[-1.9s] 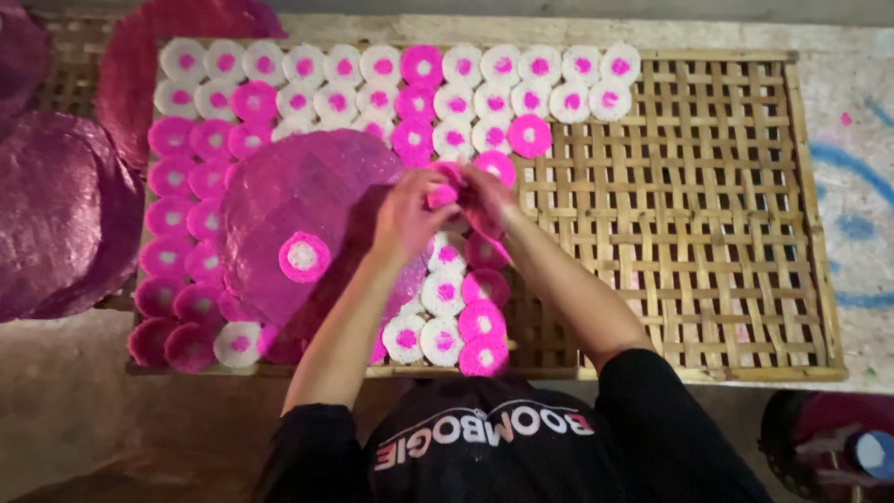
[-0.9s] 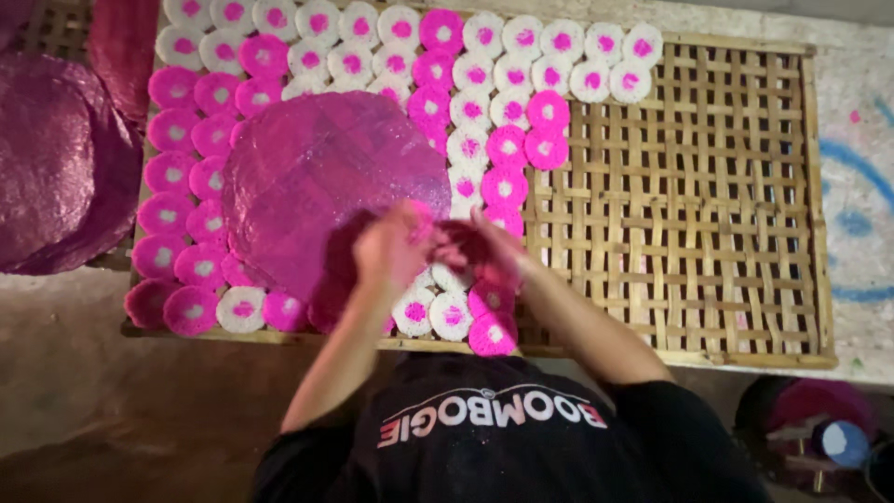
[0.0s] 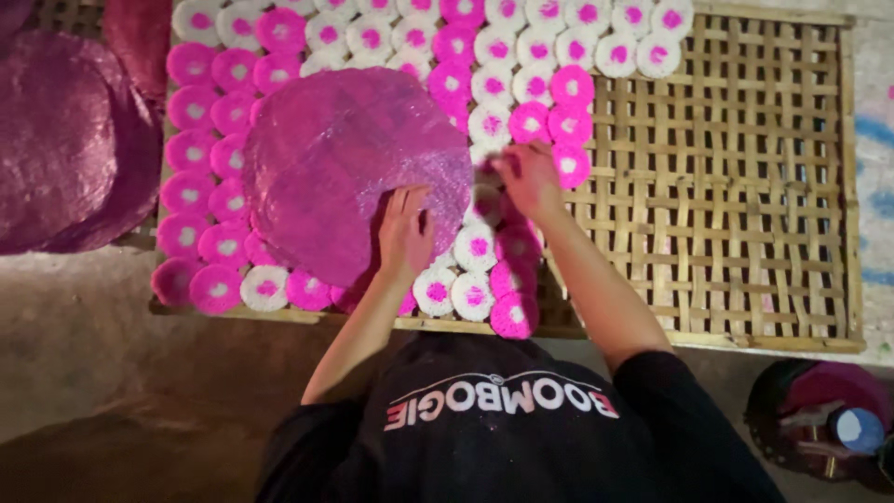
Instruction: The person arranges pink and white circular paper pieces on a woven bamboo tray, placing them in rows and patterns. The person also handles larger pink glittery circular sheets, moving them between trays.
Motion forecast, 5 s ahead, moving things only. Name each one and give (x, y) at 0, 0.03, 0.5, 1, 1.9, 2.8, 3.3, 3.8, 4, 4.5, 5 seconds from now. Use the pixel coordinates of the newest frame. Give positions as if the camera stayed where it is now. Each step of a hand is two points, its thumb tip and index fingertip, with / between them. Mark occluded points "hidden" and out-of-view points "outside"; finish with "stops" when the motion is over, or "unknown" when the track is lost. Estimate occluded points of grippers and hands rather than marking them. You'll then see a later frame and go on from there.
large pink glittery sheet: (358, 175) (356, 172) (540, 108) (792, 236) stops
pink disc with white center: hidden hidden (375, 108) (369, 113) (564, 210) (627, 220) stops
pink disc with white center: hidden hidden (379, 163) (379, 163) (397, 167) (577, 254) (620, 253) stops
pink disc with white center: hidden hidden (396, 213) (396, 213) (396, 213) (412, 218) (465, 238) (577, 274) (582, 276) (510, 252) (510, 252)
pink disc with white center: hidden hidden hidden (355, 238) (355, 238) (355, 238) (355, 238) (368, 233) (377, 232) (623, 282) (572, 310)
left hand: (427, 213)/(426, 190) (427, 213)/(426, 190) (368, 187)/(357, 173) (355, 110)/(339, 101) (386, 166)/(377, 137) (425, 217)/(413, 186) (488, 255)/(480, 240) (377, 242)/(357, 220) (394, 244)/(379, 220) (570, 293)/(570, 255) (360, 180)/(353, 162)
right hand: (498, 162)/(507, 152) (485, 162)/(495, 154) (677, 132)/(696, 118) (801, 240)/(817, 224) (567, 210)/(575, 189) (578, 248)/(583, 231) (579, 259)/(554, 254) (592, 284)/(604, 259) (595, 282)/(617, 256) (637, 300)/(633, 285) (589, 314)/(598, 297)

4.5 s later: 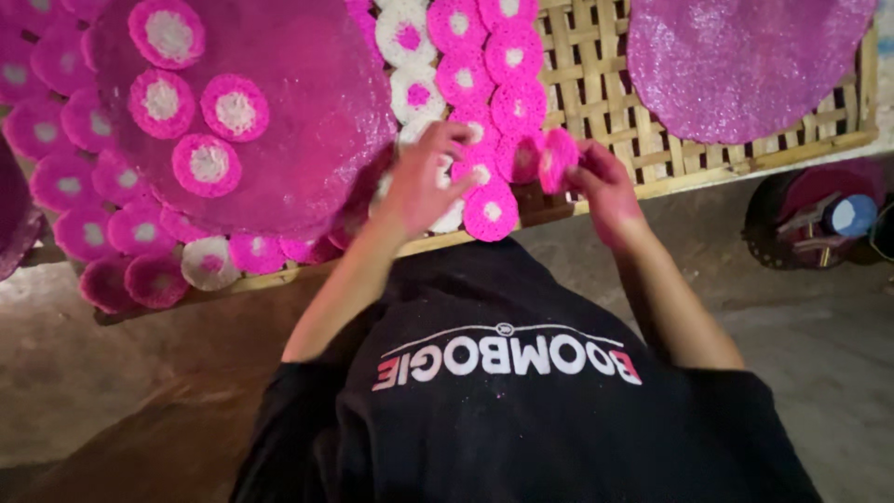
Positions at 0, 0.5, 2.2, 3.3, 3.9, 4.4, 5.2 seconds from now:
pink disc with white center: (557, 159) (512, 204) (447, 197) stops
pink disc with white center: (235, 108) (216, 115) outside stops
pink disc with white center: (166, 32) (166, 32) (231, 53) outside outside stops
pink disc with white center: (205, 165) (205, 165) (205, 165) (205, 165) (107, 133) (470, 22) (470, 10)
pink disc with white center: (161, 102) (161, 102) (161, 102) (161, 102) (161, 102) (79, 99) (318, 89)
left hand: (481, 181)/(471, 138) (222, 113)/(204, 93) (237, 42)/(225, 56) (244, 25)/(226, 8) (111, 135)/(107, 137) (156, 86)/(98, 50) (266, 84)/(259, 56)
right hand: (566, 172)/(559, 158) (521, 202)/(527, 181) (372, 2)/(371, 37) outside (315, 97)/(308, 95) (457, 16)/outside (377, 72)/(367, 61)

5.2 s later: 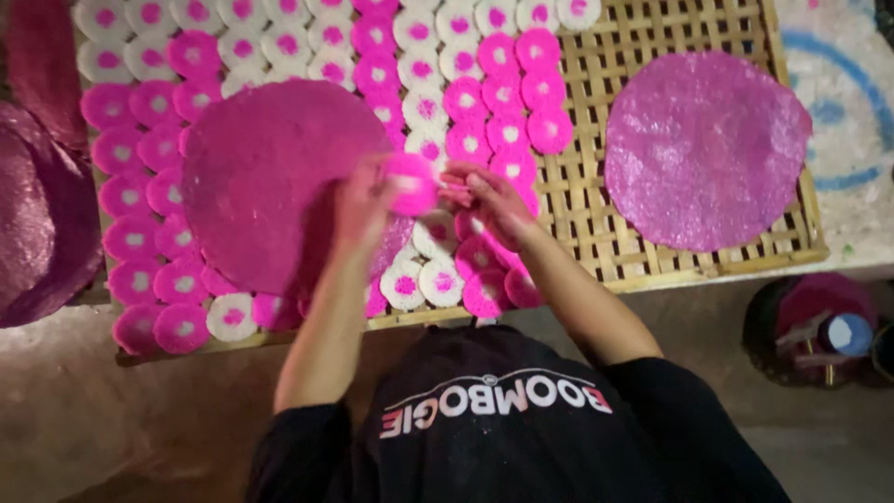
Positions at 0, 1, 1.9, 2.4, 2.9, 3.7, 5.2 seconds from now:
large pink glittery sheet: (291, 187) (335, 166) (726, 150) (774, 130) (787, 189) stops
pink disc with white center: (409, 184) (542, 166) stops
pink disc with white center: hidden hidden (342, 163) (342, 163) (342, 163) (544, 206) (534, 201)
pink disc with white center: hidden hidden (349, 213) (349, 213) (349, 213) (338, 202) (543, 239)
pink disc with white center: hidden hidden (310, 259) (310, 259) (310, 259) (310, 259) (342, 273)
left hand: (383, 188)/(379, 165) (396, 200)/(392, 182) (567, 228)/(563, 201) (507, 247)/(500, 228) (336, 179)/(313, 188) (365, 200)/(334, 175) (339, 276)/(335, 268)
right hand: (473, 181)/(464, 171) (466, 151)/(465, 145) (775, 140)/(813, 135) (844, 91)/(860, 86) (632, 170)/(641, 154) (551, 206)/(550, 189) (546, 255)/(560, 227)

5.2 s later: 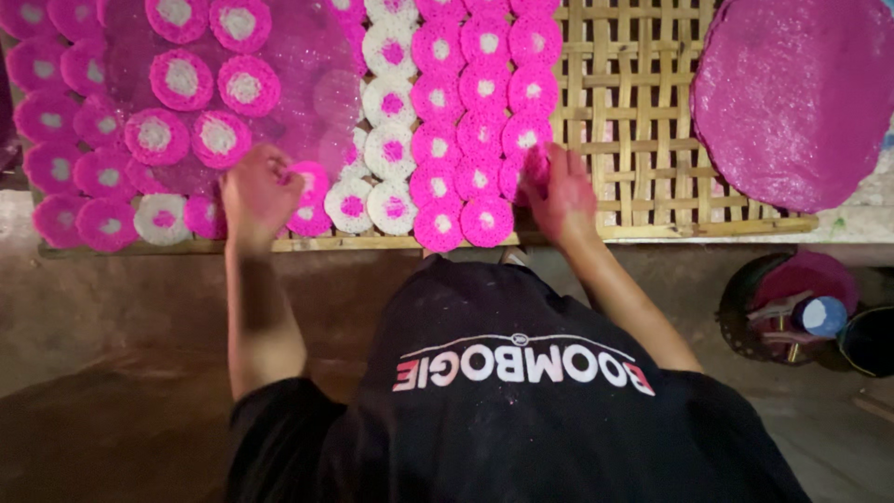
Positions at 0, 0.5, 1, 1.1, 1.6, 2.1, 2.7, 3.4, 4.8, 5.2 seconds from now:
large pink glittery sheet: (230, 77) (230, 77) (217, 73) (205, 73) (274, 52) (419, 98) (384, 106) stops
pink disc with white center: (303, 186) (560, 172) (527, 214) (519, 212) (501, 206) (501, 206) hidden hidden hidden hidden
pink disc with white center: (240, 21) (240, 21) (240, 21) (240, 21) outside outside outside outside stops
pink disc with white center: (175, 13) (175, 13) (175, 13) (175, 13) outside outside outside outside outside outside
pink disc with white center: (247, 85) (247, 85) (247, 85) (247, 85) (250, 53) (389, 50) (389, 50) (389, 50) (491, 6) outside
pink disc with white center: (182, 80) (182, 80) (182, 80) (182, 80) (182, 80) (182, 80) (182, 80) (182, 80) (363, 91) (370, 74)
pink disc with white center: (219, 138) (219, 138) (219, 138) (219, 138) (251, 120) (351, 130) stops
pink disc with white center: (156, 137) (156, 137) (156, 137) (156, 137) (205, 117) (256, 122) (297, 127) stops
left hand: (292, 178)/(288, 169) (488, 178)/(484, 144) (341, 116)/(306, 79) (322, 109)/(295, 82) (315, 65)/(318, 57) (372, 24)/outside outside outside (363, 95)/(345, 59) (385, 86)/(373, 78)
right hand: (524, 180)/(542, 150) (571, 174)/(556, 160) (534, 213)/(543, 194) (530, 205)/(540, 185) (511, 110)/(512, 100) (444, 62)/(433, 42) outside outside (511, 32)/(517, 6) (508, 22)/outside

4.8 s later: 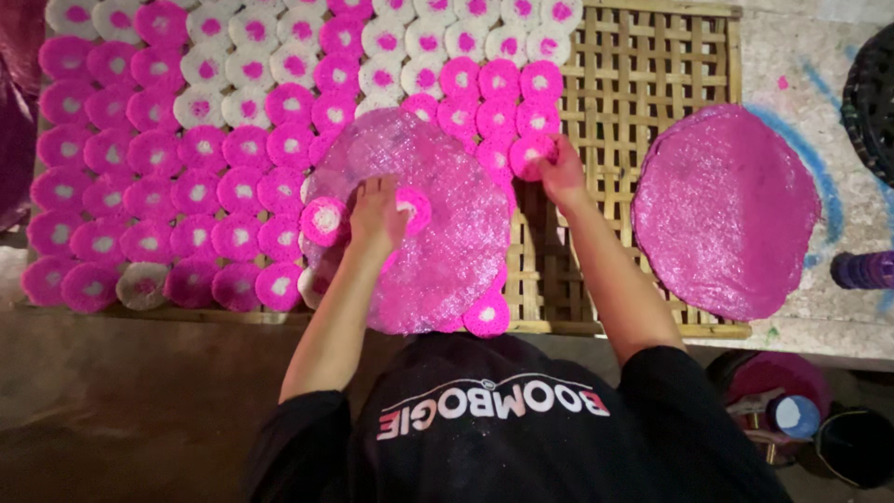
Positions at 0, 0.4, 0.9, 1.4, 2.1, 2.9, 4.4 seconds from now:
large pink glittery sheet: (408, 221) (408, 221) (408, 221) (408, 221) (408, 221) (408, 221) (638, 141)
pink disc with white center: (532, 156) (542, 156) (563, 144) (563, 144) (563, 144) (563, 144) hidden
pink disc with white center: (409, 210) (422, 203) (543, 193) (550, 186) (560, 167) (560, 167) hidden
pink disc with white center: (383, 256) (383, 256) (388, 250) (401, 235) (547, 210) (569, 225) (569, 225)
pink disc with white center: (326, 219) (326, 219) (326, 219) (326, 219) (346, 207) (460, 246) (553, 294)
left hand: (408, 210)/(393, 180) (432, 210)/(421, 201) (381, 241)/(392, 212) (406, 250)/(400, 241) (340, 215)/(324, 185) (461, 265)/(450, 234) (506, 273)/(496, 245)
right hand: (538, 157)/(544, 136) (541, 157)/(550, 139) (547, 186)/(554, 168) (541, 193)/(555, 176) (554, 214)/(563, 193) (495, 232)/(474, 230) (754, 158)/(766, 156)

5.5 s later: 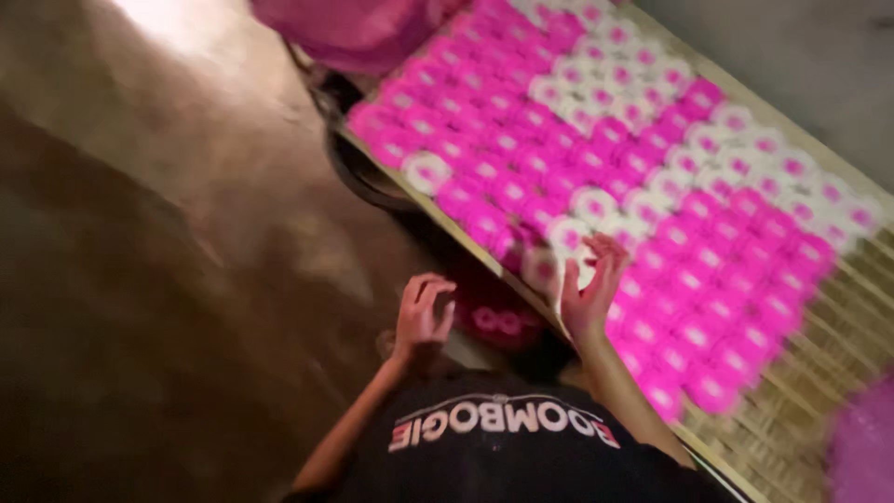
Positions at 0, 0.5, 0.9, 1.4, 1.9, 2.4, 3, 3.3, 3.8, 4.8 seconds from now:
pink sheet with white discs: hidden hidden outside outside outside outside outside outside outside (406, 51)
left hand: (447, 304)/(446, 285) (293, 242)/(288, 218) (283, 153)/(280, 134) (258, 59)/(260, 46) outside outside outside outside outside outside
right hand: (572, 260)/(586, 240) (388, 137)/(381, 129) (404, 35)/(404, 31) outside (291, 15)/(301, 3) outside (421, 22)/(430, 18) (323, 30)/(330, 36) (363, 12)/(376, 1) (443, 95)/(461, 83)

